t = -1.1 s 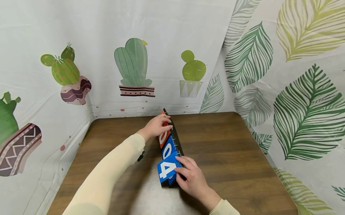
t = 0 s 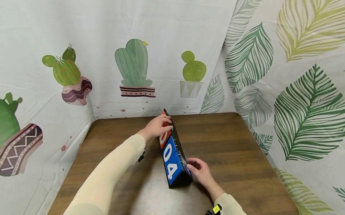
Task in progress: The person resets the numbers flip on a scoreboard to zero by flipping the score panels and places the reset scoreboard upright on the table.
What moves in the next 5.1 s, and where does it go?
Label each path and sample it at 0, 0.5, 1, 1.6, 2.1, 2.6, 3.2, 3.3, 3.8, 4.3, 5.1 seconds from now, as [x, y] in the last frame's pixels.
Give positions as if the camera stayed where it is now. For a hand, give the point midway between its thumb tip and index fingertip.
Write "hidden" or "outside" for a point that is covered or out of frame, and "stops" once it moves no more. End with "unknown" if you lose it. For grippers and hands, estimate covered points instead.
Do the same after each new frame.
blue number card (4/3): [186, 168] [187, 168] [188, 169] [191, 166] [191, 166] [193, 166] [197, 155] [196, 152] [186, 148] [163, 158] [160, 165]
right hand: [184, 162] [182, 162] [182, 162] [191, 161] [190, 160] [192, 160] [200, 152] [196, 153] [179, 158] [172, 164] [169, 167]

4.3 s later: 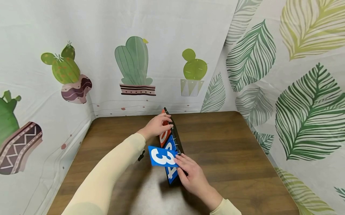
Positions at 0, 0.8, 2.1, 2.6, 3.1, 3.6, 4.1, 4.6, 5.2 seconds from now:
blue number card (4/3): [163, 157] [160, 164] [163, 171] [169, 171] [168, 170] [171, 168] stops
right hand: [172, 164] [169, 166] [164, 171] [169, 177] [164, 182] [166, 173] [167, 171] [168, 172] [175, 158]

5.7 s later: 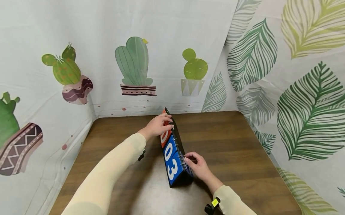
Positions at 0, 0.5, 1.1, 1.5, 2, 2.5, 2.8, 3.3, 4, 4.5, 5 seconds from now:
blue number card (3/2): [187, 167] [189, 167] [193, 165] [192, 165] [192, 165] [190, 166] [189, 166] [196, 163] [196, 151] [184, 150] [160, 163]
right hand: [181, 157] [183, 159] [194, 160] [194, 160] [194, 160] [191, 160] [191, 162] [197, 155] [197, 149] [177, 159] [164, 169]

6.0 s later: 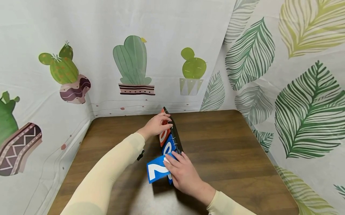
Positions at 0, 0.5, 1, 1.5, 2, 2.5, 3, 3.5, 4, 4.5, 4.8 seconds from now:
blue number card (3/2): [161, 168] [165, 153] [158, 164] [177, 147] [161, 168] [169, 172] [171, 172] [164, 168] [160, 164] [161, 168] [159, 168]
right hand: [163, 166] [169, 157] [166, 161] [171, 156] [166, 163] [167, 167] [170, 173] [170, 160] [171, 161] [167, 164] [166, 164]

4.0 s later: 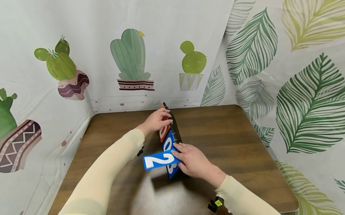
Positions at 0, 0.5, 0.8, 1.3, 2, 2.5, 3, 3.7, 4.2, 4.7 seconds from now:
blue number card (3/2): [160, 160] [161, 165] [159, 165] [157, 164] [155, 157] [160, 149] [161, 151] [167, 167] [167, 166] hidden
right hand: [170, 157] [167, 161] [166, 160] [164, 160] [162, 159] [164, 151] [163, 152] [163, 170] [164, 172] [159, 172]

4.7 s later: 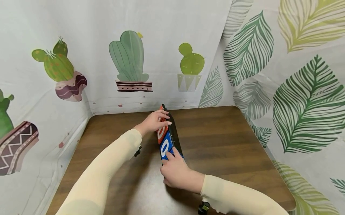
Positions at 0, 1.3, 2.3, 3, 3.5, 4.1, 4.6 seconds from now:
blue number card (2/1): hidden [183, 165] [187, 162] [189, 161] [192, 154] [187, 146] [162, 146]
right hand: [158, 173] [177, 156] [187, 157] [189, 156] [199, 149] [181, 148] [163, 156]

